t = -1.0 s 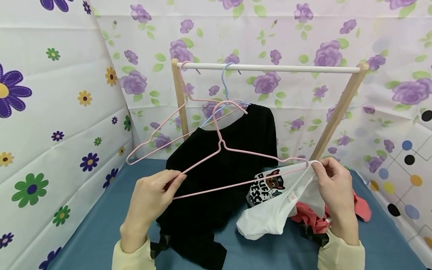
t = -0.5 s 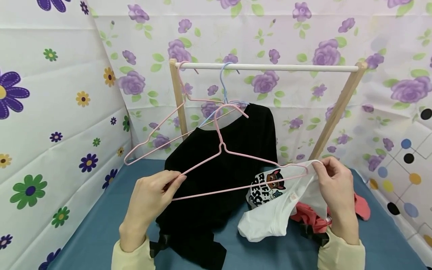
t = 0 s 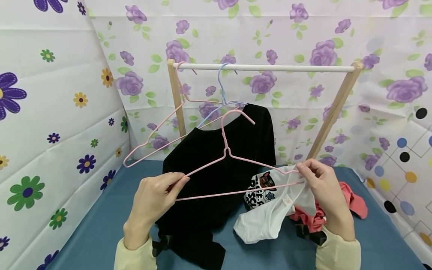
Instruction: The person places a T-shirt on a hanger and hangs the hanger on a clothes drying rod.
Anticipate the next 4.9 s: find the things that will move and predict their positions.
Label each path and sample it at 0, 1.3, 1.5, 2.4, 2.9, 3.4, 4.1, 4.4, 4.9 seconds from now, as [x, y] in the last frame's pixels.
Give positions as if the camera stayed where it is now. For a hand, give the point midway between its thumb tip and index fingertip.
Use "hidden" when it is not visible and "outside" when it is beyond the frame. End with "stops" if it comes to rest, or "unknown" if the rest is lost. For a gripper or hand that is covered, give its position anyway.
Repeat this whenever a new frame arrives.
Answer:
pink wire hanger: [227, 156] [207, 143] [207, 146] [218, 151] [222, 151] [237, 160] [254, 168] [258, 169] [261, 166]
white printed T-shirt: [273, 204] [278, 201] [276, 202] [263, 206] [262, 207] [261, 207] stops
left hand: [185, 180] [170, 171] [169, 172] [176, 172] [181, 172] [193, 177] [210, 181] [213, 182] [217, 183]
right hand: [294, 168] [299, 165] [296, 167] [275, 176] [271, 176] [268, 179] [261, 177] [259, 175] [256, 171]

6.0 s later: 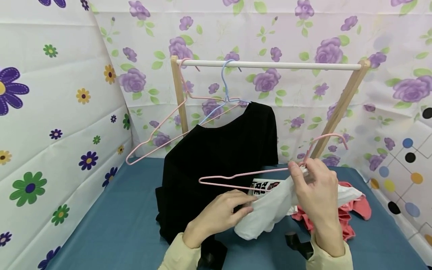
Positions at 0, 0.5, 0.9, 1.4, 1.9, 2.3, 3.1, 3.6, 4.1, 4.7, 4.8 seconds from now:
pink wire hanger: [301, 165] [316, 164] [323, 166] [325, 168] [325, 170] [317, 168] [304, 162] [300, 164] [297, 162] [293, 163] [293, 163]
white printed T-shirt: [273, 206] [278, 201] [278, 198] [273, 200] [271, 201] [269, 201] [275, 205] [275, 208] stops
left hand: [252, 202] [239, 202] [227, 194] [215, 195] [212, 192] [218, 189] [233, 183] [242, 180] [245, 177] [250, 179] [250, 178]
right hand: [288, 167] [304, 166] [308, 166] [308, 168] [308, 170] [300, 172] [293, 164] [288, 167] [286, 164] stops

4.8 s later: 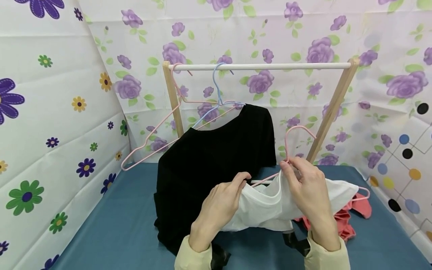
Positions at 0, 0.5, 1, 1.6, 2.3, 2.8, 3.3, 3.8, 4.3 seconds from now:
pink wire hanger: [287, 163] [284, 163] [277, 164] [261, 170] [258, 173] [251, 170] [248, 168] [260, 162] [255, 148]
white printed T-shirt: [270, 210] [268, 211] [264, 212] [256, 212] [255, 213] [255, 206] [255, 203] [258, 201] [253, 194]
left hand: [244, 179] [244, 180] [245, 179] [242, 176] [237, 178] [227, 175] [218, 172] [215, 181] [199, 176]
right hand: [278, 164] [275, 165] [268, 168] [253, 175] [269, 174] [279, 174] [286, 174] [298, 173] [304, 170]

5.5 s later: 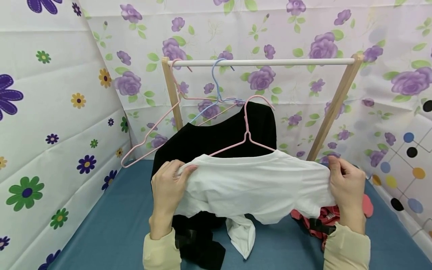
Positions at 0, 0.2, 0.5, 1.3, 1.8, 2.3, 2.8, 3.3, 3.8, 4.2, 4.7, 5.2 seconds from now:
pink wire hanger: [248, 138] [248, 137] [253, 137] [242, 127] [244, 124] [245, 113] [247, 96] [247, 90] [247, 95] [248, 100] stops
white printed T-shirt: [253, 187] [252, 187] [253, 185] [249, 180] [246, 176] [243, 168] [241, 157] [240, 152] [240, 157] [239, 159] [235, 161] [232, 162]
left hand: [190, 169] [191, 168] [195, 168] [190, 167] [190, 167] [189, 159] [190, 141] [194, 132] [198, 135] [198, 140] [197, 137] [168, 128]
right hand: [327, 166] [327, 166] [328, 166] [313, 156] [306, 161] [305, 156] stops

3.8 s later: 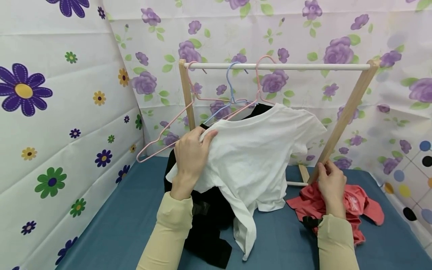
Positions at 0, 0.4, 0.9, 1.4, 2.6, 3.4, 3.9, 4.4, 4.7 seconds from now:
white printed T-shirt: [251, 157] [250, 160] [246, 161] stops
pink wire hanger: [194, 100] [194, 100] [194, 100] [194, 100] [194, 100] [191, 98] [184, 92] [170, 104] [162, 112]
left hand: [211, 135] [211, 140] [210, 137] [183, 128] [162, 135] [158, 138] [157, 139] [150, 153] [148, 160]

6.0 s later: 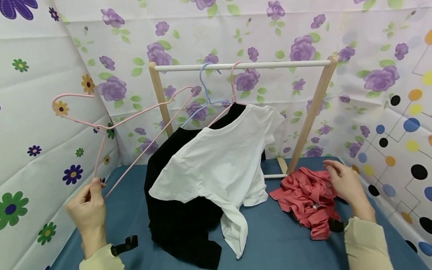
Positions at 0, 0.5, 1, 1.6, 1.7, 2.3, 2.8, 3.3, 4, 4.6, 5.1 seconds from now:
pink wire hanger: [106, 130] [105, 132] [120, 132] [138, 133] [138, 133] [144, 132] [138, 133] [141, 133] [173, 135] [201, 136] [222, 137]
coral red T-shirt: [309, 200] [309, 200] [309, 200] [307, 202] [308, 202] [312, 197] [317, 188] [320, 181] [314, 178] [311, 182] [318, 182]
left hand: [102, 181] [100, 182] [108, 180] [117, 179] [118, 179] [121, 178] [114, 179] [116, 179] [138, 177] [161, 176] [178, 177]
right hand: [320, 162] [314, 167] [294, 167] [299, 170] [301, 170] [311, 154] [330, 133] [338, 117] [313, 117] [299, 124] [298, 129]

